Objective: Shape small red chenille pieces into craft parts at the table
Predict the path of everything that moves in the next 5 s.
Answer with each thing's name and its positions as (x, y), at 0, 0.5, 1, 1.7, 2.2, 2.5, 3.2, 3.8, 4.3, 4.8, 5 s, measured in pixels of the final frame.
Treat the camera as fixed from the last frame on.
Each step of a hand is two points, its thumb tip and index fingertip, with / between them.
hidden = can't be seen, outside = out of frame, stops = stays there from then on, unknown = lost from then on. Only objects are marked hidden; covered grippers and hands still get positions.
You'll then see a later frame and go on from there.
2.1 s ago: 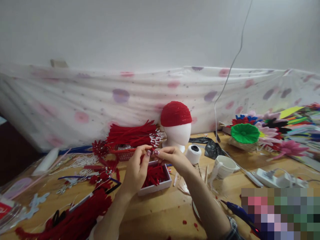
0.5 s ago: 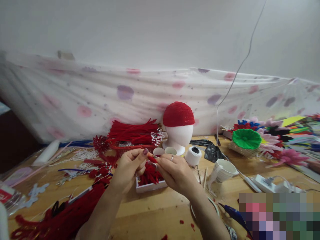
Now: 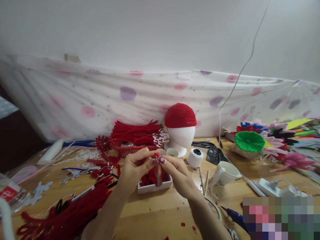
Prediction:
short red chenille piece: (157, 156) (156, 161) (156, 164) (155, 182) (170, 224) stops
short red chenille piece: hidden hidden hidden hidden (155, 159) (159, 164) (157, 156) (157, 165) (157, 168) (157, 169) (158, 164)
left hand: (158, 159)/(159, 153) (155, 160)/(157, 163) (153, 161)/(158, 164) (143, 145)/(153, 156) (158, 162)/(161, 151) (161, 194)/(165, 158) (159, 167)/(159, 153) (158, 164)/(155, 164) (159, 168)/(155, 169) (153, 161)/(155, 167) (154, 159)/(157, 162)
right hand: (160, 158)/(160, 180) (159, 166)/(156, 172) (158, 170)/(163, 182) (156, 182)/(168, 193) (153, 162)/(155, 169) (158, 165)/(162, 170) (160, 159)/(162, 166) (159, 165)/(156, 167) (160, 169)/(158, 176) (163, 173)/(158, 177) (162, 168)/(158, 171)

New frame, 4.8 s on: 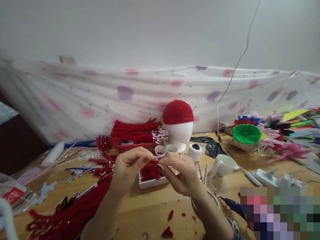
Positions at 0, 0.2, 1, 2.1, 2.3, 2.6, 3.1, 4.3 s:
short red chenille piece: (154, 163) (156, 159) (167, 221) stops
short red chenille piece: hidden hidden hidden (158, 153) (156, 159) (157, 165) (157, 168) (164, 208)
left hand: (150, 155)/(153, 161) (152, 154)/(155, 157) (149, 158)/(150, 161) (154, 159)/(154, 152) (152, 158)/(153, 156) (156, 166)/(156, 164) (156, 170)/(158, 167) (156, 163)/(160, 161)
right hand: (160, 166)/(156, 171) (160, 162)/(156, 165) (167, 161)/(173, 169) (159, 153)/(161, 162) (158, 162)/(157, 170) (159, 167)/(153, 165) (162, 169)/(153, 170) (170, 170)/(172, 172)

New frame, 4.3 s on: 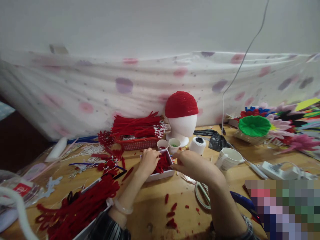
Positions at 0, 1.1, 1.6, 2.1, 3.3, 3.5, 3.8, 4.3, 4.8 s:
short red chenille piece: hidden (158, 144) (162, 147) (158, 156) (160, 163) (162, 160) (155, 174) (147, 190) (147, 190)
left hand: (159, 157)/(163, 155) (166, 157)/(156, 137) (170, 170)/(162, 140) (159, 163)/(152, 154) (158, 161)/(153, 165) (163, 160)/(156, 163) (155, 150)/(159, 150) (152, 157)/(157, 157) (159, 151)/(161, 141)
right hand: (173, 165)/(176, 167) (165, 151)/(157, 150) (162, 151)/(163, 158) (163, 156)/(163, 162) (164, 170)/(154, 166) (166, 165)/(159, 169) (168, 164)/(172, 170) (172, 158)/(178, 165) (159, 148)/(161, 157)

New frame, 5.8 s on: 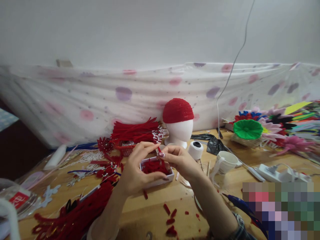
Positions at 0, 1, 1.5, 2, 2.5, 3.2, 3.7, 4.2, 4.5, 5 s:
short red chenille piece: (159, 151) (156, 160) (155, 158) (151, 185) (148, 207) stops
short red chenille piece: hidden hidden hidden hidden hidden (160, 151) (157, 154) (157, 160) (156, 161) (161, 168)
left hand: (165, 170)/(161, 145) (154, 156)/(154, 158) (151, 153)/(151, 156) (156, 151)/(159, 155) (150, 163)/(154, 161) (164, 170)/(160, 143) (155, 159)/(155, 153) (154, 157)/(156, 158) (152, 155)/(154, 157) (153, 150)/(154, 152)
right hand: (159, 154)/(162, 160) (160, 165)/(152, 159) (159, 162)/(154, 161) (171, 161)/(178, 171) (170, 161)/(174, 166) (160, 155)/(163, 162) (162, 153)/(166, 162) (160, 163)/(157, 166) (161, 164)/(162, 170) (162, 169)/(171, 179)

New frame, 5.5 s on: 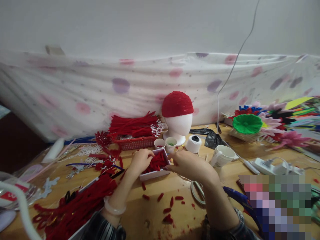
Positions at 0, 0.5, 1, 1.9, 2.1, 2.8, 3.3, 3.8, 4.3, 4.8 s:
short red chenille piece: hidden (153, 145) (155, 142) (155, 154) (154, 156) (160, 157) (166, 174) (154, 168) (147, 171) (146, 169)
left hand: (151, 157)/(156, 157) (153, 141)/(150, 140) (158, 159)/(157, 138) (154, 151)/(153, 154) (154, 153)/(153, 154) (153, 157)/(156, 160) (155, 174)/(156, 175) (167, 177)/(165, 155) (133, 151)/(132, 159) (164, 172)/(152, 138)
right hand: (167, 167)/(173, 168) (150, 151)/(154, 157) (156, 146)/(158, 152) (155, 157)/(153, 159) (154, 159)/(155, 163) (156, 166)/(165, 175) (159, 182)/(162, 186) (153, 174)/(157, 181) (146, 178)/(152, 183) (145, 175)/(149, 178)

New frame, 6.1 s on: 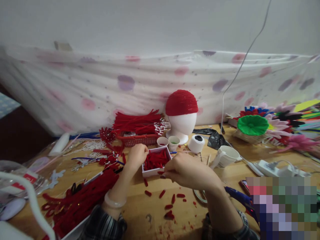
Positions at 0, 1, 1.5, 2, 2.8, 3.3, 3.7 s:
short red chenille piece: (161, 173) (166, 203) stops
left hand: (147, 152)/(148, 153) (153, 146)/(152, 152) (158, 140)/(155, 131) (161, 155)/(162, 136) (156, 148)/(155, 149) (156, 147)/(157, 148) (156, 144)/(158, 142)
right hand: (166, 174)/(173, 182) (164, 155)/(168, 162) (157, 147)/(157, 148) (161, 150)/(160, 152) (161, 151)/(159, 151) (163, 150)/(155, 149) (164, 150)/(155, 149)

